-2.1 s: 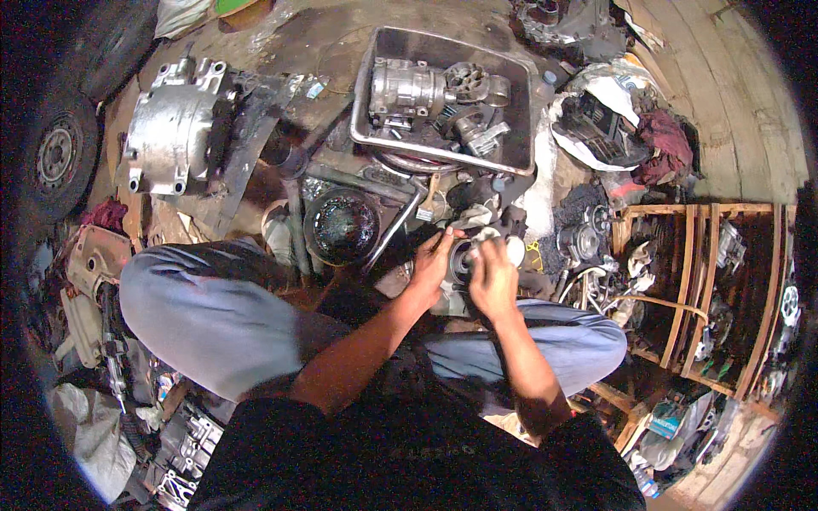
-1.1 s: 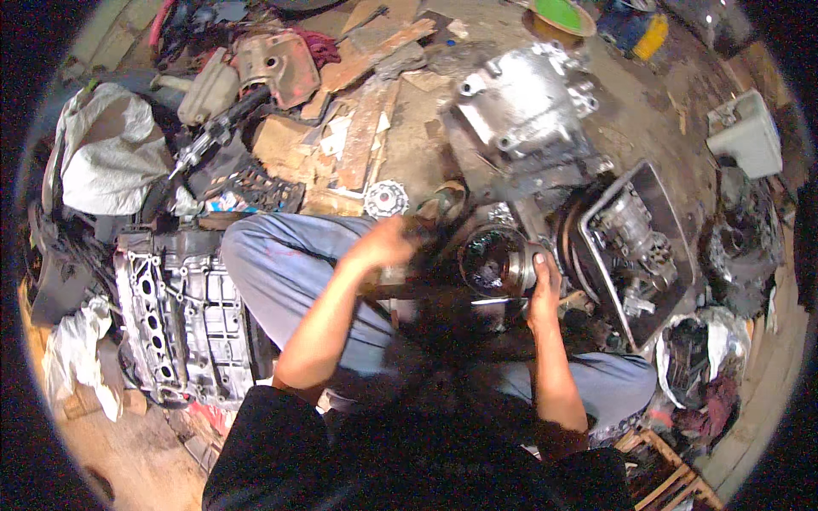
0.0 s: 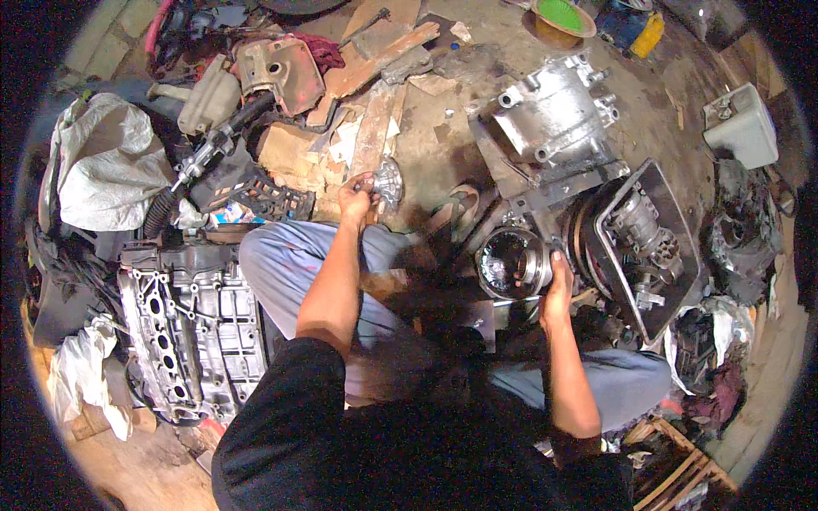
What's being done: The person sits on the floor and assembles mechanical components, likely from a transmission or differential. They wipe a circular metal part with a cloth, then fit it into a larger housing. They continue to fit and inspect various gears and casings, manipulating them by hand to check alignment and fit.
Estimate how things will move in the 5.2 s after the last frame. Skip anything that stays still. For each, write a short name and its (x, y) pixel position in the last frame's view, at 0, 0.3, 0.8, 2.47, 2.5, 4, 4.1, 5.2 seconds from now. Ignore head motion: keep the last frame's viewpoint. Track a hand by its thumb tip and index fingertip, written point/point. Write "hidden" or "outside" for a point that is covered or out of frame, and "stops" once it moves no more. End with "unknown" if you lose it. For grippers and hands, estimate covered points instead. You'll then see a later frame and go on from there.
small cylindrical metal scroll rotor: (539, 271) (542, 264) (575, 275) (680, 325) (681, 326) (654, 293) (655, 292) (664, 284)
round metal cover plate with a ring of holes: (386, 185) (380, 167) (376, 178) (436, 273) (446, 258) (446, 227) stops
left hand: (372, 181)/(372, 175) (356, 175)/(359, 163) (347, 171)/(367, 154) (425, 205)/(469, 201) (432, 194)/(476, 188) (437, 191)/(465, 180) (436, 191)/(465, 181) (441, 196)/(461, 180)
right hand: (556, 256)/(544, 252) (572, 253)/(552, 244) (612, 270)/(577, 250) (694, 346)/(692, 319) (695, 348)/(692, 322) (666, 294)/(669, 306) (665, 295)/(669, 306) (665, 328)/(671, 321)

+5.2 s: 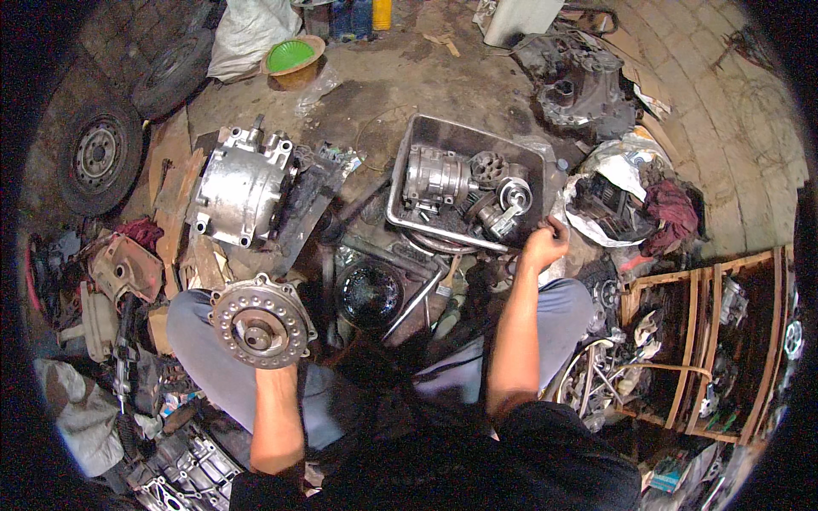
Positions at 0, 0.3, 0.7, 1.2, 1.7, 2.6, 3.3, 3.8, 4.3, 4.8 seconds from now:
small cylindrical metal scroll rotor: (514, 195) (514, 195) (514, 195) (514, 195) (514, 195) hidden (519, 186) (525, 179) (562, 170) (586, 294)
round metal cover plate with a ring of holes: (261, 324) (266, 332) (233, 336) (233, 344) (232, 342) (299, 327) (332, 316) (347, 303) (336, 300) (327, 301)
large silver metal housing: (243, 187) (243, 187) (243, 187) (269, 192) (266, 190) stops
left hand: (248, 305)/(254, 281) (250, 305)/(262, 285) (214, 309)/(228, 287) (207, 321)/(221, 299) (203, 323)/(216, 302) (273, 296)/(291, 287) (315, 290)/(339, 282) (326, 273)/(349, 266) (319, 273)/(338, 262) (364, 290)/(359, 271)
right hand: (547, 230)/(548, 219) (511, 207)/(506, 199) (200, 180)/(214, 136) (261, 164)/(275, 170) (259, 191)/(276, 199) (392, 185)/(382, 171) (510, 191)/(526, 176) (493, 194)/(514, 171) (559, 159)/(558, 156) (613, 267)/(595, 262)

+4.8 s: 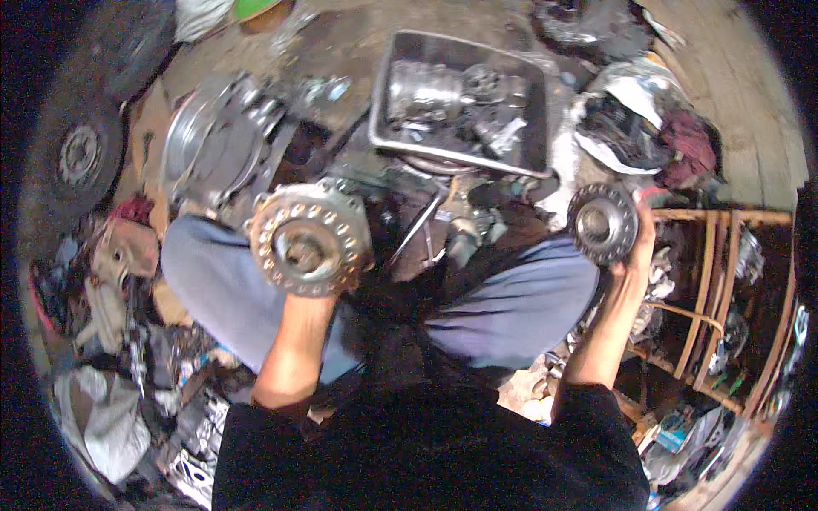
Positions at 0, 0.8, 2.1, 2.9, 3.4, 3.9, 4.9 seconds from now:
small cylindrical metal scroll rotor: (603, 224) (445, 204) (456, 221) (448, 219) stops
round metal cover plate with a ring of holes: (308, 240) hidden (292, 282) (336, 261) (373, 248) (425, 244) (440, 272)
dirty white and grey cloth: (474, 233) (474, 233) (474, 233) (474, 233) (502, 242) (600, 286) (444, 308)
right hand: (630, 193)/(609, 186) (470, 187)/(461, 195) (483, 213)/(462, 204) (472, 206)/(493, 203) (549, 237)/(551, 249) (687, 346)/(684, 336) (553, 278)/(555, 262)

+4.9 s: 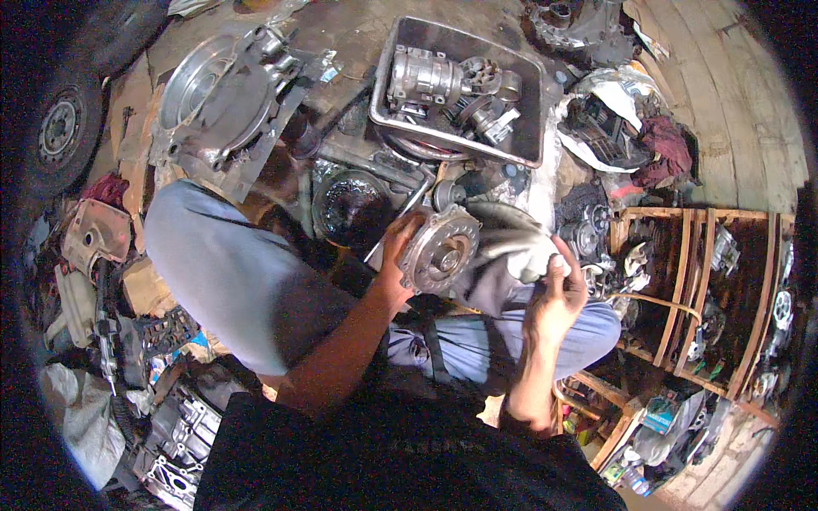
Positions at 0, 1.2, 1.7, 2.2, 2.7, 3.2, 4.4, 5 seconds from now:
round metal cover plate with a ring of holes: (441, 252) (449, 272) (449, 265) (436, 245) (429, 239) (434, 240) (427, 213) (425, 222)
dirty white and grey cloth: (506, 253) (485, 227) (485, 235) (493, 266) (486, 241) (489, 261) (408, 283) (408, 283)
left hand: (432, 227)/(440, 225) (449, 263)/(450, 232) (445, 257)/(446, 234) (431, 230)/(445, 218) (416, 231)/(437, 221) (414, 213)/(442, 208) (382, 207)/(395, 193) (376, 204)/(392, 192)
right hand: (555, 255)/(554, 242) (486, 272)/(483, 249) (517, 272)/(515, 257) (525, 286)/(523, 274) (460, 299)/(461, 280) (521, 262)/(525, 241) (484, 207)/(464, 207) (482, 215)/(466, 208)

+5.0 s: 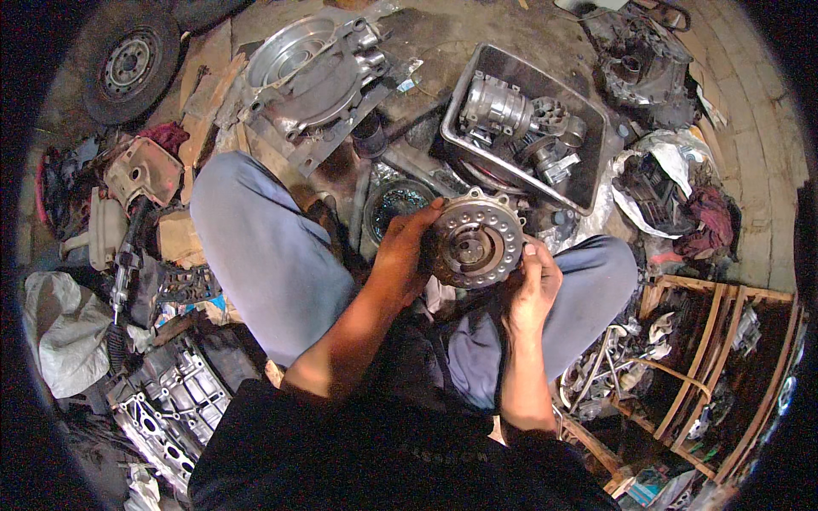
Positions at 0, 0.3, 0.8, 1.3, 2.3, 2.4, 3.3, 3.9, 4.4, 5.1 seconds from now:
round metal cover plate with a ring of holes: (474, 240) (469, 241) (478, 238) (467, 240) (473, 238) (472, 238) (472, 237) (401, 208) (424, 202) (437, 211)
dirty white and grey cloth: (442, 295) (442, 295) (442, 295) (442, 295) (442, 295) (442, 295) (442, 295) (476, 267) (541, 292) (592, 274)
left hand: (433, 211)/(450, 205) (426, 207)/(443, 208) (432, 215)/(452, 217) (427, 199)/(451, 207) (430, 208)/(456, 208) (430, 207)/(457, 208) (435, 210)/(453, 209) (360, 186)/(383, 181) (383, 177)/(409, 175) (398, 185)/(416, 184)
right hand: (529, 246)/(515, 238) (526, 246)/(508, 242) (530, 242)/(518, 233) (515, 251)/(512, 229) (522, 249)/(519, 227) (521, 250)/(518, 227) (519, 244)/(513, 223) (458, 277)/(467, 236) (634, 331)/(636, 306) (487, 237)/(510, 229)

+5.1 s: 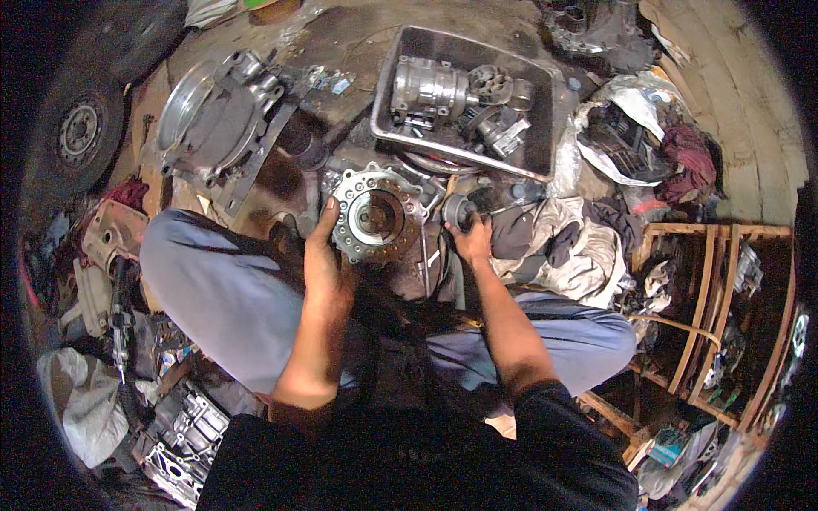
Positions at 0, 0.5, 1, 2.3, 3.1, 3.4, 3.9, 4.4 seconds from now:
small cylindrical metal scroll rotor: (460, 212) (460, 210) (464, 223) (413, 254) (393, 264) (403, 270) (403, 263) (419, 257)
round metal cover plate with a ring of holes: (376, 216) (364, 227) (358, 221) (376, 230) (376, 229) (384, 230) stops
left hand: (329, 200)/(351, 192) (319, 213)/(339, 200) (313, 214)/(335, 205) (347, 219)/(361, 208) (367, 232)/(378, 216) (362, 237)/(382, 216) (364, 237)/(383, 216) (371, 242)/(379, 221)
right hand: (451, 223)/(475, 209) (449, 224)/(464, 212) (486, 216)/(468, 215) (412, 289)/(436, 223) (402, 305)/(396, 253) (402, 310)/(407, 264) (398, 298)/(415, 255) (413, 287)/(455, 225)

